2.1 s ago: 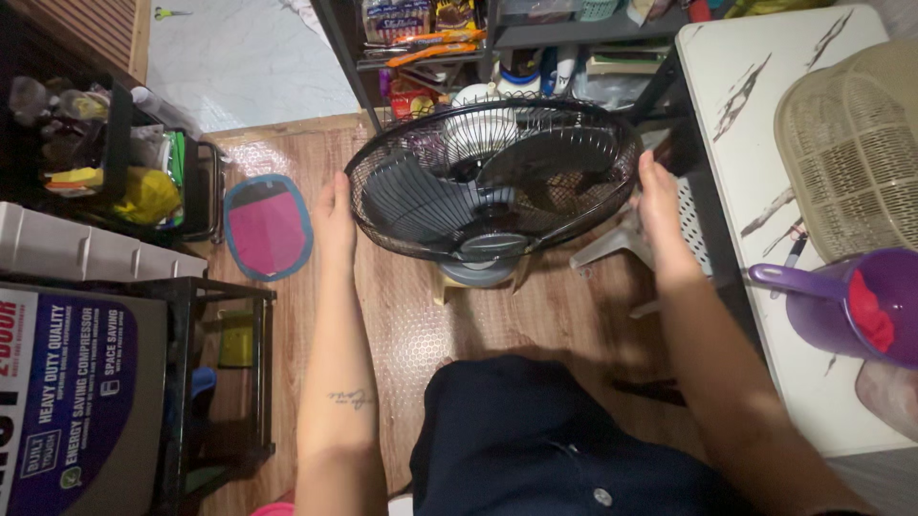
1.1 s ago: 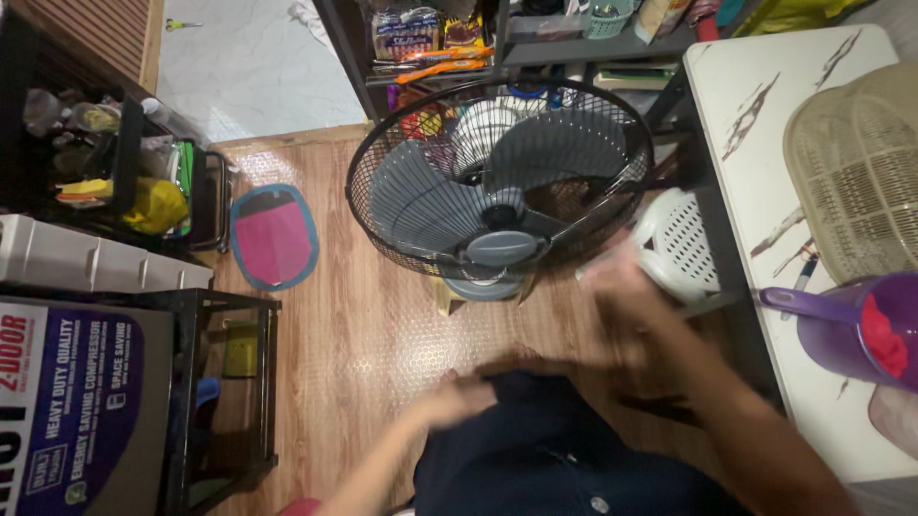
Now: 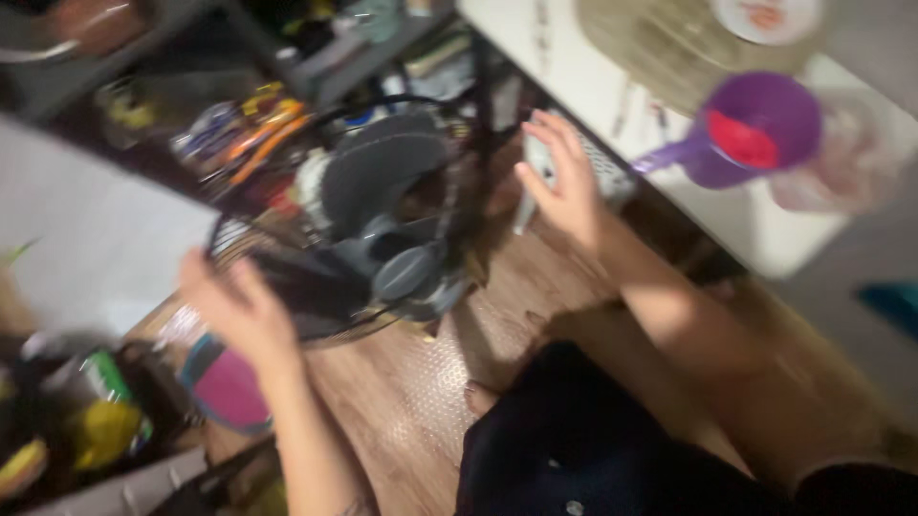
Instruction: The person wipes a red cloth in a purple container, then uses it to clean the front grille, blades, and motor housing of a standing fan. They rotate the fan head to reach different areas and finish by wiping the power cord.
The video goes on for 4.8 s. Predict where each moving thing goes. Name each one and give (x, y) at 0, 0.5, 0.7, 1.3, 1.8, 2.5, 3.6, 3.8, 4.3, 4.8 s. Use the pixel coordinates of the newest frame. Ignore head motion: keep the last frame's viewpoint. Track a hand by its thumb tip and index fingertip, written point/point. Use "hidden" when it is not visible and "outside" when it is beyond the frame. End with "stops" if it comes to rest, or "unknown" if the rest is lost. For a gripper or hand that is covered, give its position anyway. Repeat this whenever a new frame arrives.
red cloth: (740, 140) (705, 170) (713, 162) (739, 140) (719, 168) (753, 99) (749, 116) (743, 118) (747, 107) (762, 112)
clear plastic tub of raw meat: (829, 155) (829, 155) (829, 155) (839, 172) (827, 159) (847, 142) stops
left hand: (244, 261)/(199, 250) (581, 112)/(595, 91) (688, 120)/(685, 101) (690, 135)/(704, 107) (717, 148)/(710, 149) (743, 61)/(735, 60) (753, 145)/(750, 134) (740, 160)/(735, 151) (736, 151)/(718, 146) (768, 129)/(772, 114)
right hand: (525, 169)/(531, 127) (706, 152)/(706, 145) (707, 148)/(708, 142) (821, 133)/(825, 116) (785, 159)/(790, 144) (747, 122)/(747, 97) (740, 98)/(736, 99) (726, 101)/(731, 113) (745, 79)/(737, 113) (803, 57)/(780, 87)

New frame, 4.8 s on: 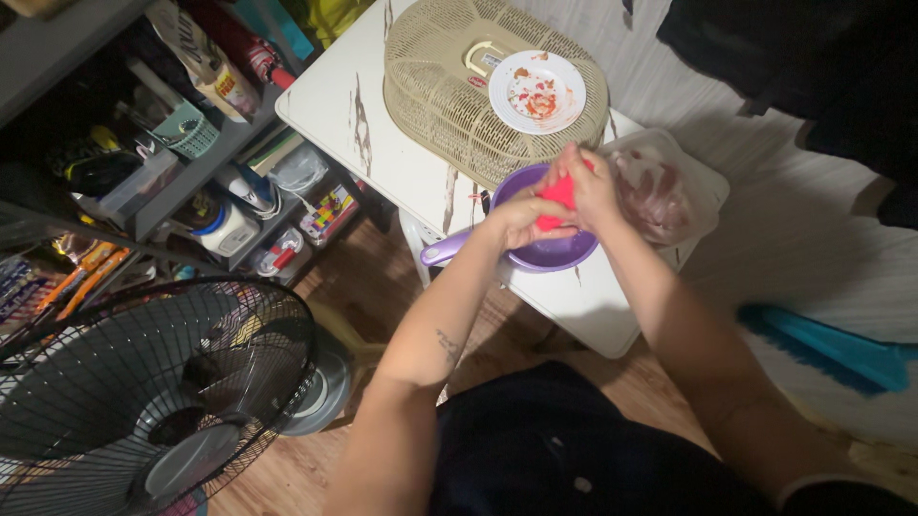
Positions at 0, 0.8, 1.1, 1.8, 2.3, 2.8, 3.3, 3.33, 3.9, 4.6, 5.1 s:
red cloth: (556, 201) (566, 209) (569, 212) (553, 176) (312, 346) outside outside outside outside outside outside
left hand: (569, 213)/(573, 192) (570, 215)/(560, 215) (560, 217)/(558, 215) (557, 199)/(532, 160) (296, 354)/(269, 339) outside outside outside outside outside outside
right hand: (572, 146)/(565, 174) (579, 139)/(569, 180) (587, 138)/(577, 178) (576, 143)/(562, 152) (362, 272)/(358, 271) (207, 449)/(167, 431) outside outside outside (130, 473)/(119, 466) (5, 514)/outside

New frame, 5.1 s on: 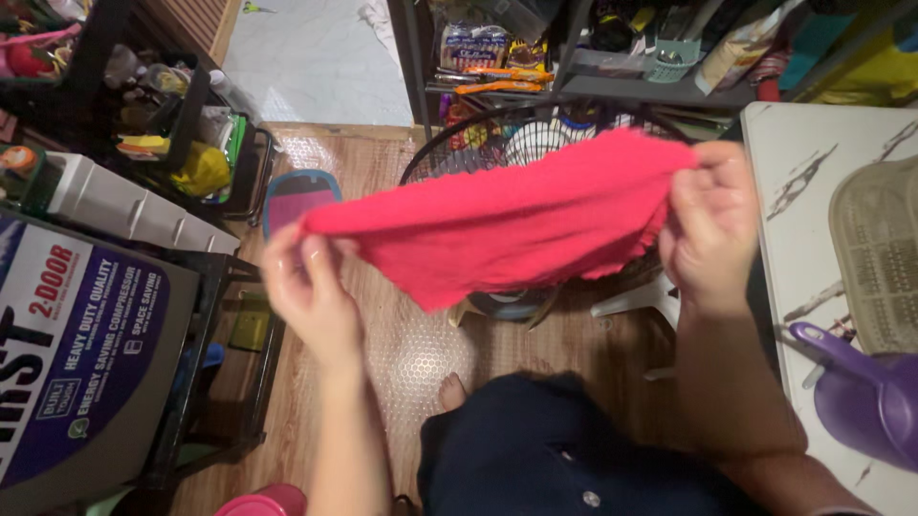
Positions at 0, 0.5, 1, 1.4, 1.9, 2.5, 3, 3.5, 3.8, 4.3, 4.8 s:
black standing fan: (542, 193) (542, 193) (542, 193) (542, 201) (530, 193) (537, 192) (533, 195) (532, 188) (527, 182) (533, 182) (549, 184)
red cloth: (509, 219) (523, 175) (529, 220) (499, 148) (429, 160) (446, 176) (460, 216) (466, 223) (503, 255) (435, 166) (460, 233)
left hand: (317, 237)/(310, 228) (535, 169)/(520, 120) (553, 237)/(538, 189) (506, 88)/(490, 56) (391, 130)/(361, 132) (478, 196)/(448, 167) (484, 212)/(460, 187) (497, 228)/(462, 210) (535, 269)/(520, 255) (429, 151)/(411, 117) (457, 244)/(453, 221)
right hand: (679, 169)/(690, 163) (608, 90)/(597, 77) (597, 100)/(588, 88) (587, 121)/(591, 98) (555, 116)/(574, 102) (566, 115)/(570, 101) (570, 131)/(573, 106) (578, 119)/(577, 99) (549, 107)/(556, 81) (512, 131)/(533, 91) (686, 72)/(661, 10)

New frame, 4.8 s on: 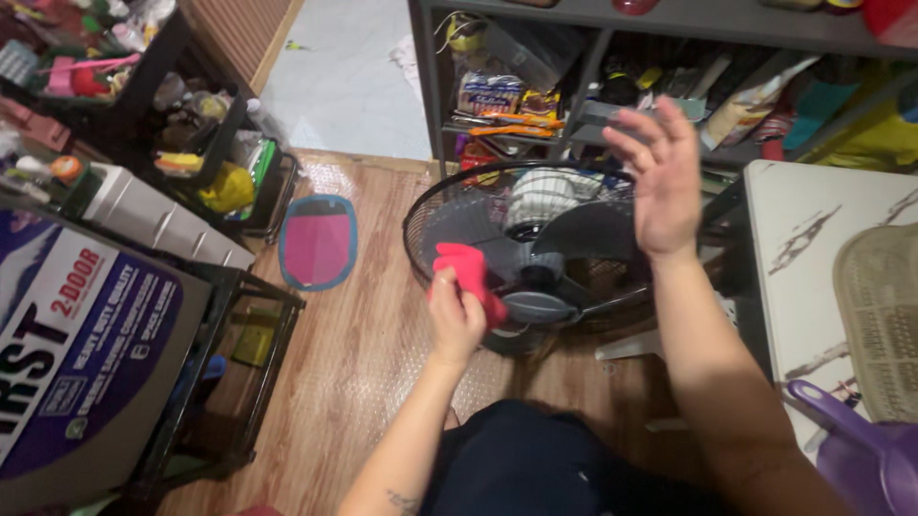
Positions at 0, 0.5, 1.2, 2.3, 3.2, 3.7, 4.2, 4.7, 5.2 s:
red cloth: (468, 280) (532, 324) (532, 329) (525, 331) (544, 338) (549, 343) (531, 356) (535, 341) (535, 345)
left hand: (464, 290)/(461, 268) (547, 308)/(566, 241) (528, 316)/(544, 240) (526, 320)/(551, 232) (535, 324)/(565, 235) (537, 342)/(569, 252) (538, 337)/(567, 252) (523, 328)/(554, 242) (520, 332)/(547, 245)
right hand: (681, 154)/(659, 97) (777, 203)/(672, 144) (732, 208)/(619, 164) (636, 233)/(543, 233) (709, 234)/(559, 232) (756, 210)/(642, 170) (769, 218)/(651, 165) (733, 218)/(619, 177) (721, 219)/(613, 181)

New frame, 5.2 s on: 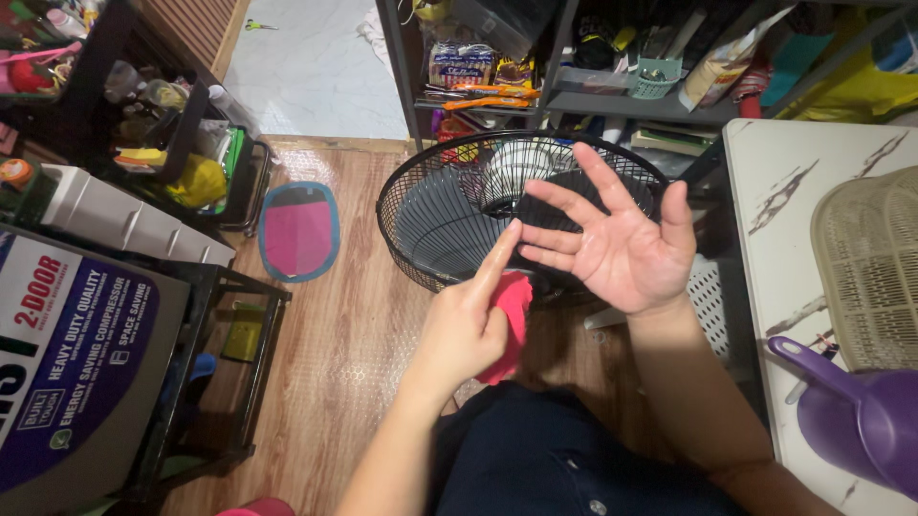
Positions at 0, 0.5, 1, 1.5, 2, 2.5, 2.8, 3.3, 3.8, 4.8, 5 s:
red cloth: (505, 321) (524, 345) (492, 309) (515, 309) (513, 303) (493, 310) (493, 309) (465, 317) (469, 318) (530, 192) (519, 178)
left hand: (491, 309)/(511, 219) (514, 332)/(552, 275) (501, 310)/(537, 242) (500, 310)/(536, 242) (494, 304)/(510, 212) (495, 304)/(505, 208) (495, 304)/(505, 211) (506, 296)/(520, 211) (503, 300)/(522, 216) (584, 140)/(561, 105) (525, 135)/(512, 117)
right hand: (684, 181)/(577, 148) (638, 198)/(579, 181) (648, 207)/(583, 175) (643, 208)/(575, 167) (633, 205)/(558, 162) (633, 211)/(547, 167) (631, 212)/(545, 170) (616, 222)/(529, 191) (628, 203)/(519, 212) (573, 147)/(576, 129) (571, 146)/(576, 134)

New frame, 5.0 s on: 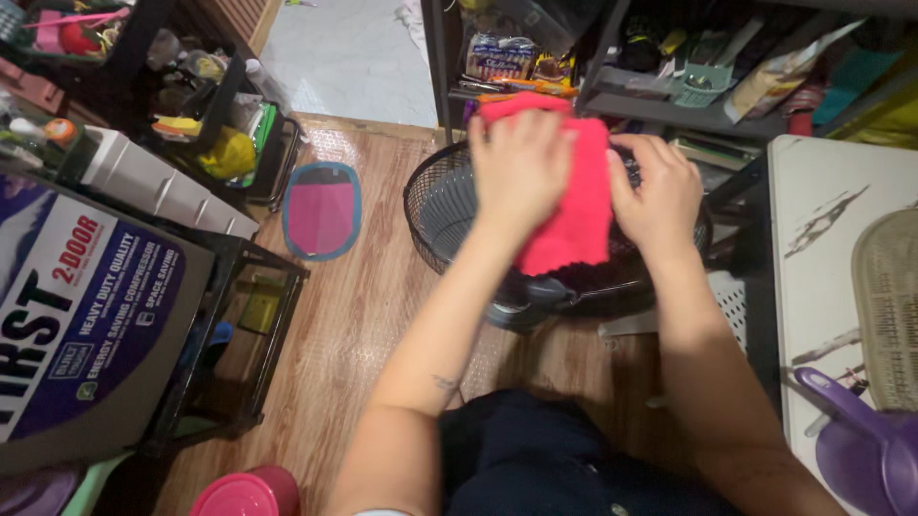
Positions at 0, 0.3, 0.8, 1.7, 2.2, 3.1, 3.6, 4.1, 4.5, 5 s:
black standing fan: (554, 222) (561, 220) (535, 219) (555, 225) (546, 210) (540, 212) (543, 210) (543, 206) (548, 195) (536, 214)
red cloth: (552, 186) (444, 196) (512, 196) (508, 168) (573, 168) (624, 191) (647, 220) (644, 196) (666, 222) (649, 178)
left hand: (562, 143)/(550, 123) (455, 134)/(447, 116) (526, 156)/(507, 137) (622, 130)/(625, 114) (472, 89)/(474, 100) (543, 100)/(518, 117) (570, 121)/(528, 132) (548, 101)/(530, 127) (554, 101)/(528, 131) (531, 114)/(514, 140)
right hand: (610, 158)/(616, 146) (606, 150)/(614, 138) (589, 156)/(608, 148) (668, 142)/(675, 87) (493, 213)/(493, 150) (548, 152)/(559, 105) (660, 171)/(659, 153) (606, 146)/(620, 119) (701, 197)/(680, 190) (554, 152)/(555, 125)

